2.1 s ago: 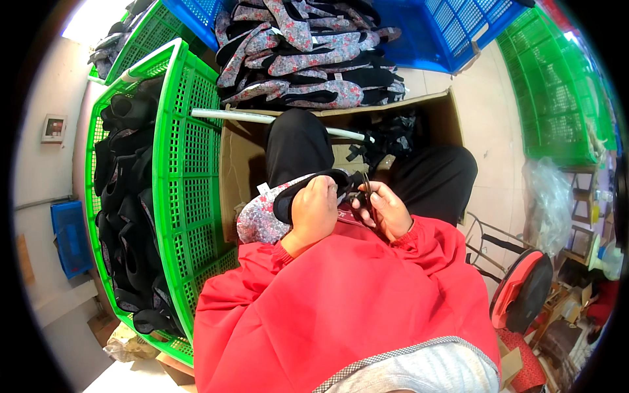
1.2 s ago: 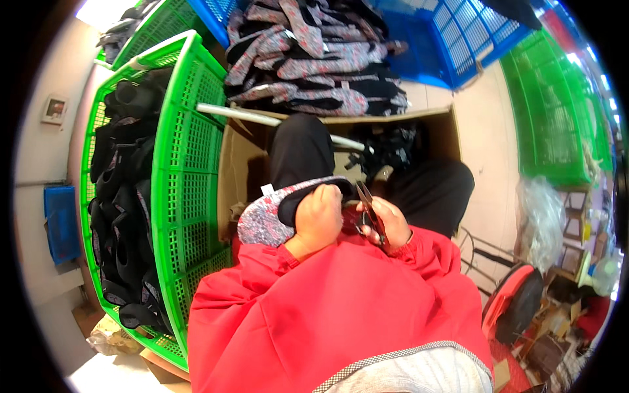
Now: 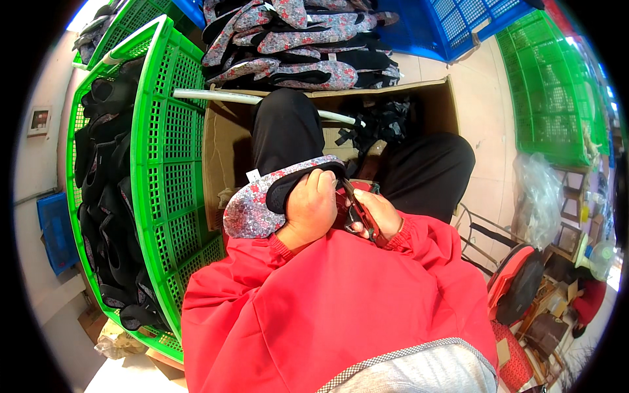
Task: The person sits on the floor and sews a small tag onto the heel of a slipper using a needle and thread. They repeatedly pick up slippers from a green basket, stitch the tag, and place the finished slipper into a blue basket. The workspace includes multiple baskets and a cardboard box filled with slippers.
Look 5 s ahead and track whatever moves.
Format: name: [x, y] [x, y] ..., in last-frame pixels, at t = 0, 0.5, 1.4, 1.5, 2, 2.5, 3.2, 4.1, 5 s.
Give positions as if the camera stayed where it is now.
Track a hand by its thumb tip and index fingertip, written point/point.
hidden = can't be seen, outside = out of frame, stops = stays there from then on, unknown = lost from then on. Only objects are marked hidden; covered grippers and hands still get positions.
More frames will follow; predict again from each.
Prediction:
floral and black fabric slipper: [274, 193] [274, 193] [307, 189] [308, 188] [311, 187] [306, 179] [308, 185] stops
small metal scissors: [358, 208] [355, 210] [360, 184] [360, 183] hidden hidden hidden hidden hidden
left hand: [333, 182]/[331, 179] [331, 181]/[330, 178] [321, 135]/[324, 130] [322, 140]/[328, 134] [318, 163]/[329, 155] [309, 148]/[319, 141] [290, 159]/[297, 143] [307, 155]/[308, 149] [313, 156]/[315, 151]
right hand: [358, 190]/[348, 205] [356, 193]/[348, 209] [368, 180]/[355, 178] [365, 178]/[353, 177] [347, 164]/[336, 166] [339, 157]/[330, 156] [333, 166]/[328, 157] [328, 176]/[325, 165] [328, 173]/[328, 166]

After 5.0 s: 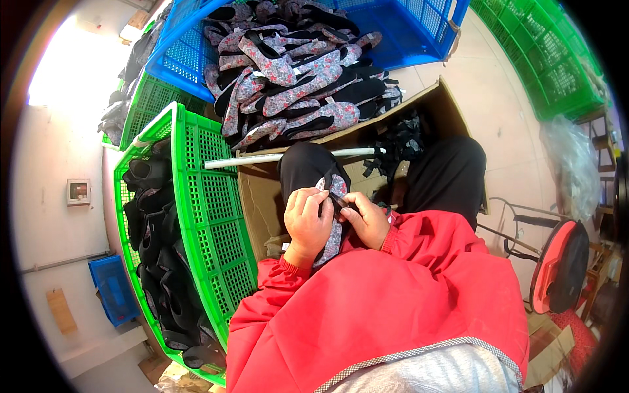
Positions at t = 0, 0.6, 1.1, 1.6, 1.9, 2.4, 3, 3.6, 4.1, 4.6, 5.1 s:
small metal scissors: hidden hidden [355, 182] [365, 177] [367, 175] [369, 192] [357, 190] stops
left hand: [326, 198]/[325, 195] [329, 199]/[326, 194] [334, 202]/[320, 197] [336, 193]/[335, 185] [343, 190]/[339, 188] [344, 174]/[345, 180] [347, 174]/[347, 179] stops
right hand: [344, 210]/[344, 203] [351, 199]/[347, 199] [340, 189]/[341, 186] [348, 178]/[351, 183] [354, 175]/[352, 178] [373, 186]/[369, 190] [355, 184]/[360, 193] stops

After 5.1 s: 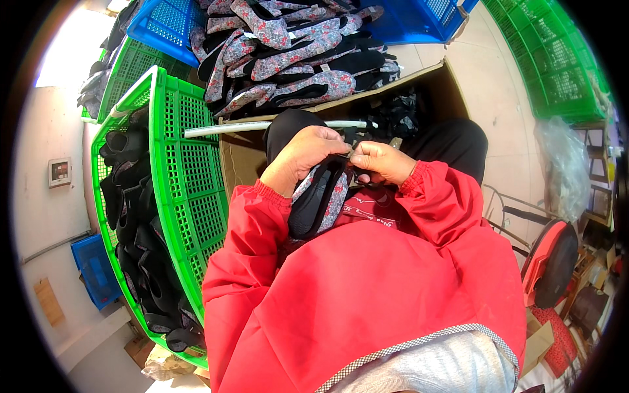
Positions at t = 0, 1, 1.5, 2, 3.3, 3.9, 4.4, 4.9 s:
floral and black fabric slipper: [320, 196] [323, 195] [321, 192] [323, 186] [323, 121] [336, 212] [340, 236] [340, 218]
small metal scissors: [356, 164] [366, 165] [377, 149] hidden hidden hidden hidden hidden
left hand: [346, 147]/[344, 152] [343, 132]/[348, 134] [327, 156]/[330, 130] [307, 165]/[309, 157] [305, 131]/[321, 91] [318, 208]/[319, 197] [316, 226]/[338, 220] [309, 196]/[338, 191]
right hand: [351, 157]/[355, 166] [369, 158]/[367, 166] [368, 153]/[367, 156] [357, 146]/[355, 133] [340, 120]/[333, 99] [348, 200]/[324, 173] [342, 213]/[328, 200] [322, 176]/[324, 180]

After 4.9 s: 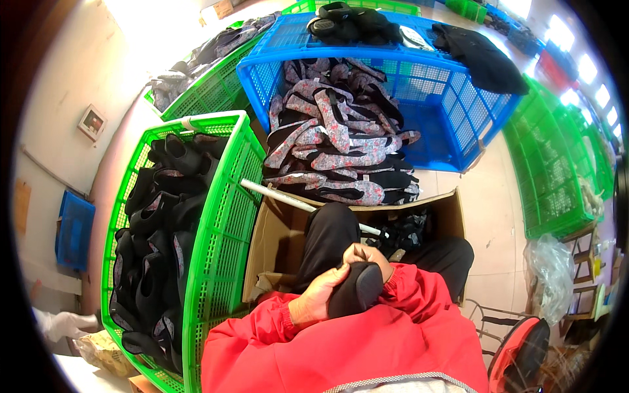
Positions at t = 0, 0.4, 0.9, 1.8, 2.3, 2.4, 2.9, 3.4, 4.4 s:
floral and black fabric slipper: [355, 289] [334, 267] stops
small metal scissors: hidden hidden hidden [373, 237] [375, 234] [376, 234] [377, 236] [380, 240] [363, 244]
left hand: [341, 265]/[361, 268] [340, 248]/[345, 233] [347, 247]/[345, 243] [352, 270]/[343, 246] [355, 270]/[347, 246] [352, 269]/[348, 252] [348, 245]/[347, 238] [350, 237]/[348, 234] [351, 231]/[349, 227]
right hand: [350, 256]/[349, 260] [368, 257]/[367, 250] [352, 272]/[362, 258] [362, 240]/[358, 234] [351, 236]/[353, 237] [361, 232]/[361, 235] [365, 233]/[364, 238] [374, 236]/[363, 233] [363, 249]/[363, 245]

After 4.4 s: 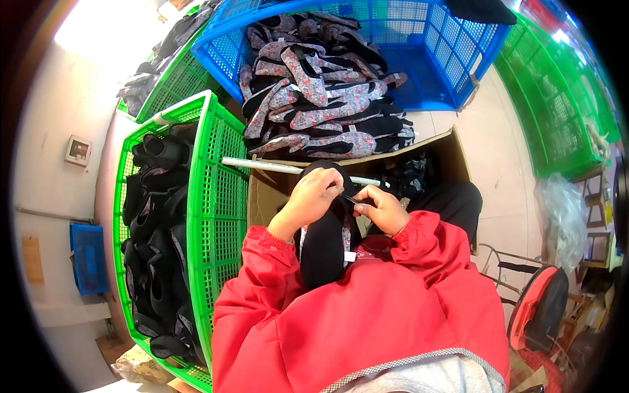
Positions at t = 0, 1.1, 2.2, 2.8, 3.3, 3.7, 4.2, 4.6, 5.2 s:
left hand: [338, 189]/[336, 186] [339, 153]/[341, 147] [321, 202]/[322, 196] [312, 205]/[308, 204] [301, 201]/[300, 194] [319, 201]/[320, 195] [321, 196]/[320, 196] [289, 184]/[286, 185] [288, 191]/[286, 187]

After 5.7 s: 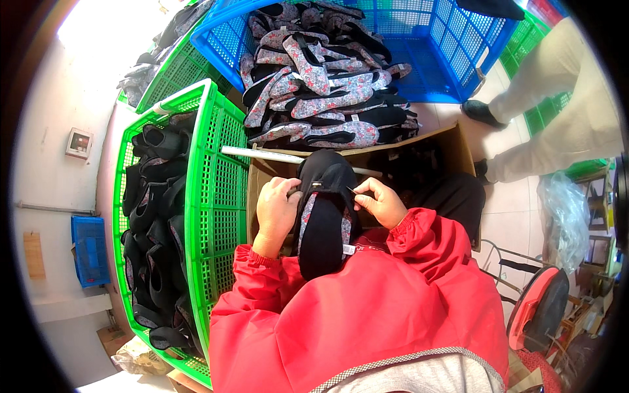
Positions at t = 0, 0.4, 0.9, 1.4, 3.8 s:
left hand: [297, 194]/[297, 184] [304, 193]/[304, 186] [295, 183]/[287, 163] [300, 185]/[296, 169] [301, 187]/[300, 173]

